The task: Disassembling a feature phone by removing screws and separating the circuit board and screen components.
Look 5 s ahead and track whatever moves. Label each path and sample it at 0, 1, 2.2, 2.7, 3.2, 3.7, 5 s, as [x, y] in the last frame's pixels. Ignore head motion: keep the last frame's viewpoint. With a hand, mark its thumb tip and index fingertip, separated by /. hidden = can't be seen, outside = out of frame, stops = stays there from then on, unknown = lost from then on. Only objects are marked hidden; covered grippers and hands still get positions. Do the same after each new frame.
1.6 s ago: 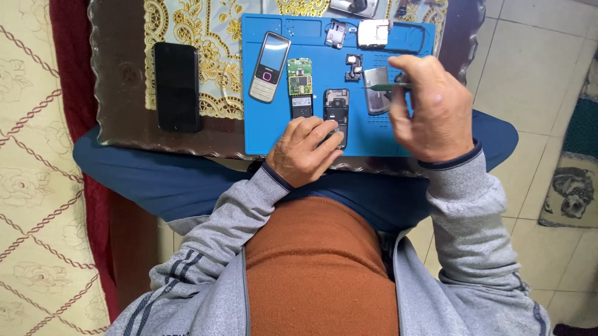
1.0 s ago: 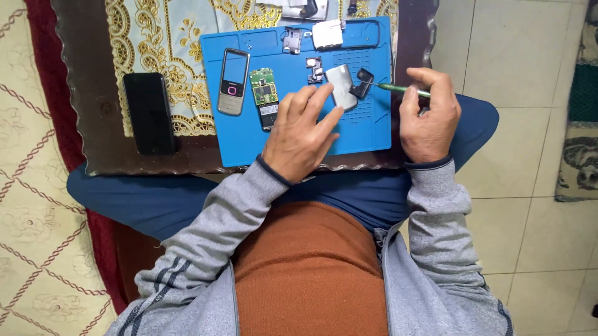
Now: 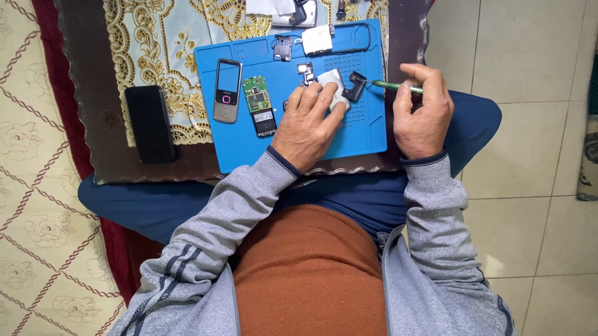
green precision screwdriver: [397, 87] [396, 86] [398, 89] [403, 90] [393, 97] [313, 104] hidden
left hand: [341, 116]/[342, 103] [361, 172]/[358, 171] [347, 114]/[357, 79] [354, 114]/[358, 80] [300, 156]/[304, 143] [305, 157]/[304, 140] [307, 157]/[306, 140]
right hand: [404, 85]/[401, 66] [407, 82]/[401, 67] [407, 87]/[401, 72] [413, 87]/[408, 71] [404, 91]/[401, 89] [317, 100]/[312, 97] [294, 102]/[301, 107]

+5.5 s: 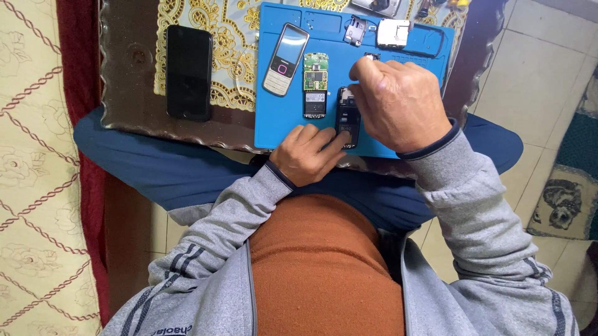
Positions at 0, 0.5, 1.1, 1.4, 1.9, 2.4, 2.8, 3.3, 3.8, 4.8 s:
green precision screwdriver: hidden hidden [358, 87] [359, 87] [361, 87] [363, 88] [362, 87] [368, 86] [446, 92] [454, 99]
left hand: [341, 147]/[345, 132] [341, 147]/[346, 133] [341, 147]/[347, 132] [342, 147]/[347, 132] [343, 146]/[347, 133] [343, 147]/[347, 133] [342, 147]/[346, 133] [342, 147]/[347, 133] [346, 142]/[354, 130] [400, 108]/[414, 76]
right hand: [358, 81]/[361, 78] [364, 80]/[354, 69] [367, 74]/[357, 58] [371, 76]/[361, 51] [377, 83]/[363, 54] [373, 81]/[363, 56] [376, 81]/[364, 53] [386, 91]/[369, 54] [457, 97]/[462, 73] [465, 100]/[466, 87]

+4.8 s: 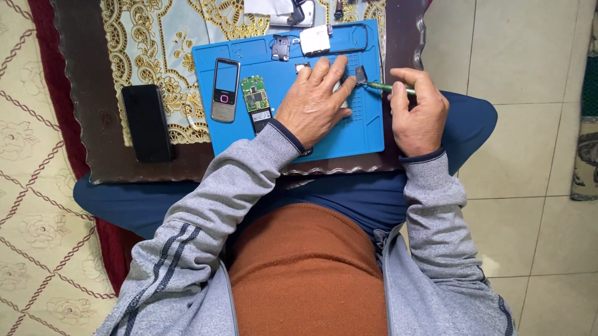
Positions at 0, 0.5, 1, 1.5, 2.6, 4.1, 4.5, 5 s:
green precision screwdriver: [388, 88] [378, 115] [347, 145] [335, 150] [332, 149] [314, 147] stops
left hand: [350, 106]/[351, 73] [290, 136]/[292, 122] [298, 151]/[292, 133] [300, 149]/[292, 130] [300, 149]/[292, 130] [302, 149]/[291, 126] stops
right hand: [398, 86]/[395, 74] [380, 109]/[380, 110] [350, 145]/[351, 138] [333, 151]/[334, 145] [327, 152]/[333, 145] [327, 141]/[307, 118] [329, 145]/[305, 117] [331, 137]/[315, 108]

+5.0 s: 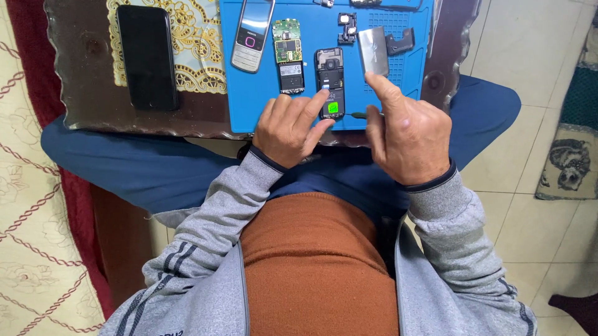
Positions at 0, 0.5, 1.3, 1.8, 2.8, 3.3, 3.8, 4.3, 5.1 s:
right hand: [378, 108]/[371, 70] [370, 109]/[361, 75] [364, 114]/[359, 74] [375, 114]/[363, 78] [376, 107]/[363, 77] [373, 115]/[360, 75] [376, 109]/[362, 76] [372, 113]/[362, 76] [377, 104]/[367, 71]

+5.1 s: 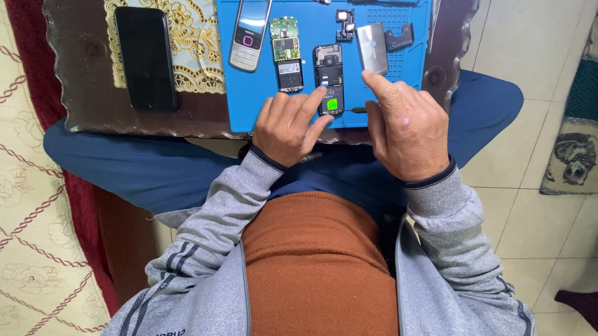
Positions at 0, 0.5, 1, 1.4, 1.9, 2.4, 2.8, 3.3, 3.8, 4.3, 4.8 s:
green precision screwdriver: [362, 110] [360, 100] [362, 96] stops
black phone chassis with green sticker: [329, 79] [332, 68] [332, 62] stops
small black speaker module: [345, 25] [345, 25] [345, 25] [345, 25] [345, 25] [345, 25] [353, 17] [357, 25] outside outside outside
left hand: [330, 113]/[324, 86] [330, 101]/[319, 76] [327, 97]/[316, 77] [326, 99]/[315, 75] [329, 51]/[327, 34] [355, 25]/[343, 11] [343, 27]/[342, 15] [352, 25]/[347, 30] outside [327, 5]/outside [324, 112]/[326, 110]
right hand: [376, 102]/[365, 68] [371, 91]/[365, 62] [378, 93]/[365, 54] [384, 96]/[370, 46] [379, 95]/[371, 52] [381, 92]/[373, 56] [381, 91]/[373, 54] [379, 93]/[373, 61] [377, 98]/[373, 58] [380, 93]/[372, 57] [370, 93]/[362, 54]

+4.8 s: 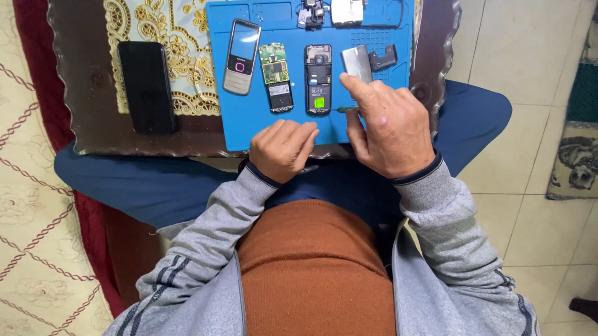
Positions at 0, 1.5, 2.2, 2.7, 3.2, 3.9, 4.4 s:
green precision screwdriver: [349, 110] [348, 107] [364, 109] [361, 111] [359, 113] [343, 120] [352, 110]
right hand: [354, 109]/[342, 75] [362, 106]/[345, 79] [353, 106]/[355, 104] [352, 106]/[353, 104] [348, 110]/[349, 107] [346, 116]/[346, 113] [357, 108]/[356, 107]

